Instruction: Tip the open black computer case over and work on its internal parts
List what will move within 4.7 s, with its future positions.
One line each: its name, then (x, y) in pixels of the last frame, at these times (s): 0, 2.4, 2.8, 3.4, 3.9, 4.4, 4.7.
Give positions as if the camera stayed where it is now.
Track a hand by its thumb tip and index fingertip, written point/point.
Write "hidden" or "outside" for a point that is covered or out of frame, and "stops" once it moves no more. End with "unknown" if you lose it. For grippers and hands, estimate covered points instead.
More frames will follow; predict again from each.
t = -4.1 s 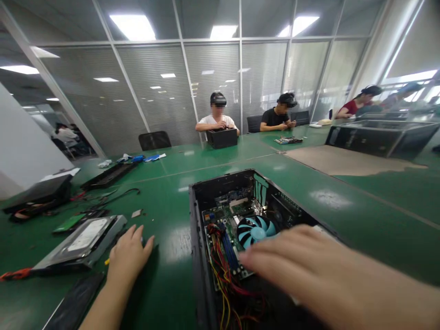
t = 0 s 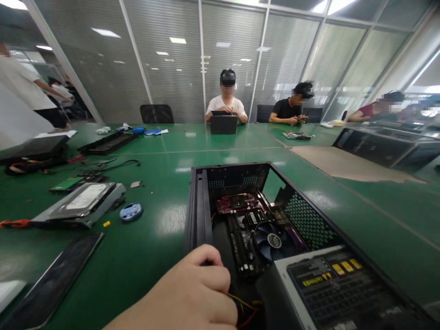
open black computer case with dark fan: (275, 247) hidden (232, 193) (190, 122) stops

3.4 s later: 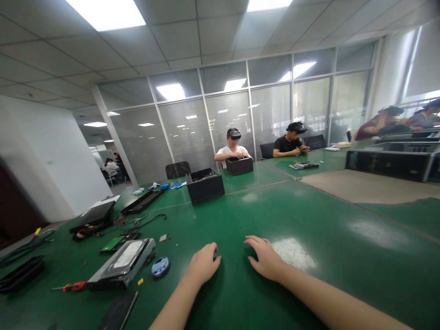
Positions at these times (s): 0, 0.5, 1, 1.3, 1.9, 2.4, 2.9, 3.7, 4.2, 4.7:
open black computer case with light blue fan: (240, 165) (240, 165) (240, 165) (240, 165) (298, 223) (311, 289) (311, 289) (311, 289) (311, 289) (291, 272)
left hand: (219, 257)/(218, 255) (217, 261)/(218, 262) (218, 258)/(218, 256) (218, 256)/(218, 255) (218, 250)/(219, 255) (213, 249)/(217, 256) (218, 248)/(220, 257) (218, 248)/(220, 257) (217, 248)/(219, 258) (213, 246)/(215, 254)
right hand: (253, 258)/(244, 243) (269, 241)/(266, 235) (269, 241)/(266, 232) (272, 232)/(270, 217) (278, 237)/(283, 231) (272, 272)/(263, 253) (264, 227)/(264, 227) (264, 222)/(264, 224) (261, 230)/(260, 228) outside/(308, 282)

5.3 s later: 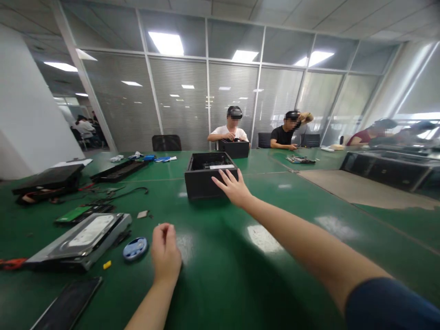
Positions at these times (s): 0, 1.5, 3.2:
open black computer case with light blue fan: (210, 176) (239, 151) (239, 151)
open black computer case with dark fan: (234, 148) (234, 148) (273, 276)
left hand: (172, 233)/(173, 234) (202, 244)/(184, 229) unknown
right hand: (226, 199)/(216, 182) (320, 229)/(330, 212) outside

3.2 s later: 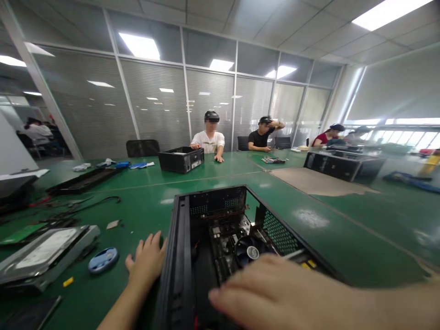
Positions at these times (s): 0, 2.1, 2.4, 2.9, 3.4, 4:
open black computer case with dark fan: (237, 257) hidden (190, 194) (212, 152) stops

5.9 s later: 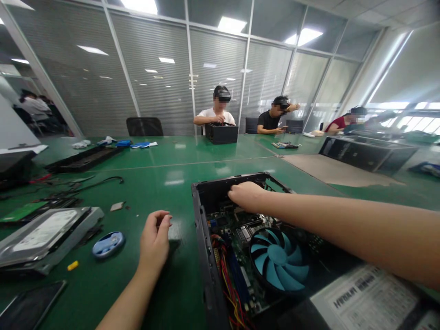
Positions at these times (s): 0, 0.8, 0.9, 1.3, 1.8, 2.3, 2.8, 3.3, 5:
open black computer case with light blue fan: (278, 255) (278, 255) (278, 255) (278, 255) (272, 252) (219, 134) stops
left hand: (169, 217)/(169, 215) (169, 217)/(170, 217) (170, 217)/(171, 216) (168, 216)/(169, 215) (147, 217)/(150, 216) (140, 220)/(141, 217) (155, 218)/(156, 216) (157, 217)/(158, 215) (165, 218)/(167, 217)
right hand: (239, 202)/(236, 201) (242, 192)/(237, 192) (241, 195)/(236, 195) (252, 230)/(235, 209) outside (203, 195)/(208, 170) (251, 216)/(254, 196) (278, 190)/(288, 175) (242, 238)/(228, 214)

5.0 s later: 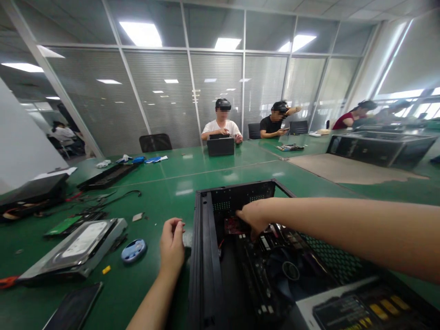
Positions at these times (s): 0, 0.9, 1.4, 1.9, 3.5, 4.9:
open black computer case with light blue fan: (221, 145) (221, 145) (221, 145) (221, 145) (221, 145) (298, 255)
open black computer case with dark fan: (272, 258) (272, 258) (272, 258) (233, 223) (212, 157) (212, 157)
red graphics card: (241, 225) (244, 213) (250, 216) (250, 216) hidden hidden
left hand: (181, 224)/(182, 223) (185, 224)/(185, 223) (182, 226)/(182, 224) (143, 234)/(143, 233) (184, 226)/(185, 227) (186, 227)/(187, 229)
right hand: (251, 240)/(236, 218) (242, 207)/(240, 206) (315, 317)/(267, 264) (257, 245)/(214, 206) (280, 217)/(277, 208) outside/(262, 307)

